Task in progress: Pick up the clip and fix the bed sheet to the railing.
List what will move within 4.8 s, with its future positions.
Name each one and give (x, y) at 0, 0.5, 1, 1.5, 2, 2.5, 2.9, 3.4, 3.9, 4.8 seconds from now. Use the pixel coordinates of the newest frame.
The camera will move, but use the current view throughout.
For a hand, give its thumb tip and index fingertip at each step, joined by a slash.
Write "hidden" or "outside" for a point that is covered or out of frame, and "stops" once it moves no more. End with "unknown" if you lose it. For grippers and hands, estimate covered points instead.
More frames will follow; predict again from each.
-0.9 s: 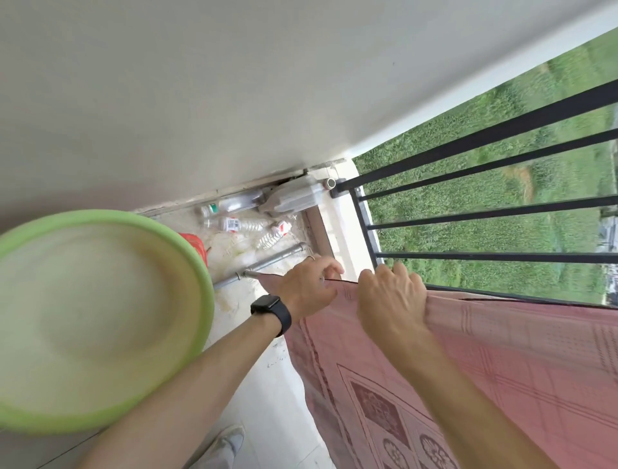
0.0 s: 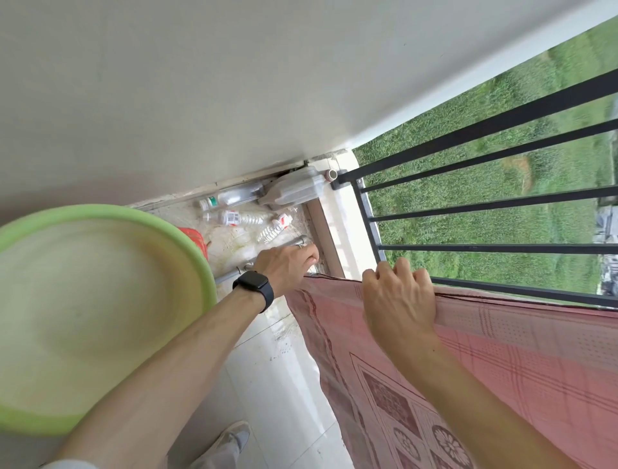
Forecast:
grey clothes clip: hidden hidden hidden hidden hidden (295, 260) (314, 265) (330, 265) (337, 274) (375, 305)
left hand: (311, 251)/(311, 258) (332, 270)/(332, 273) (325, 268)/(336, 269) (320, 277)/(333, 259) (343, 272)/(331, 277) (303, 250)/(299, 238) (315, 266)/(311, 247) (333, 268)/(335, 251) (338, 268)/(339, 256) (322, 341)/(311, 288)
right hand: (380, 290)/(375, 286) (384, 297)/(379, 296) (375, 294)/(375, 290) (366, 278)/(364, 284) (363, 270)/(362, 277) (362, 268)/(358, 278) (363, 264)/(358, 271) (357, 263)/(356, 273) (358, 265)/(357, 275) (391, 354)/(375, 346)

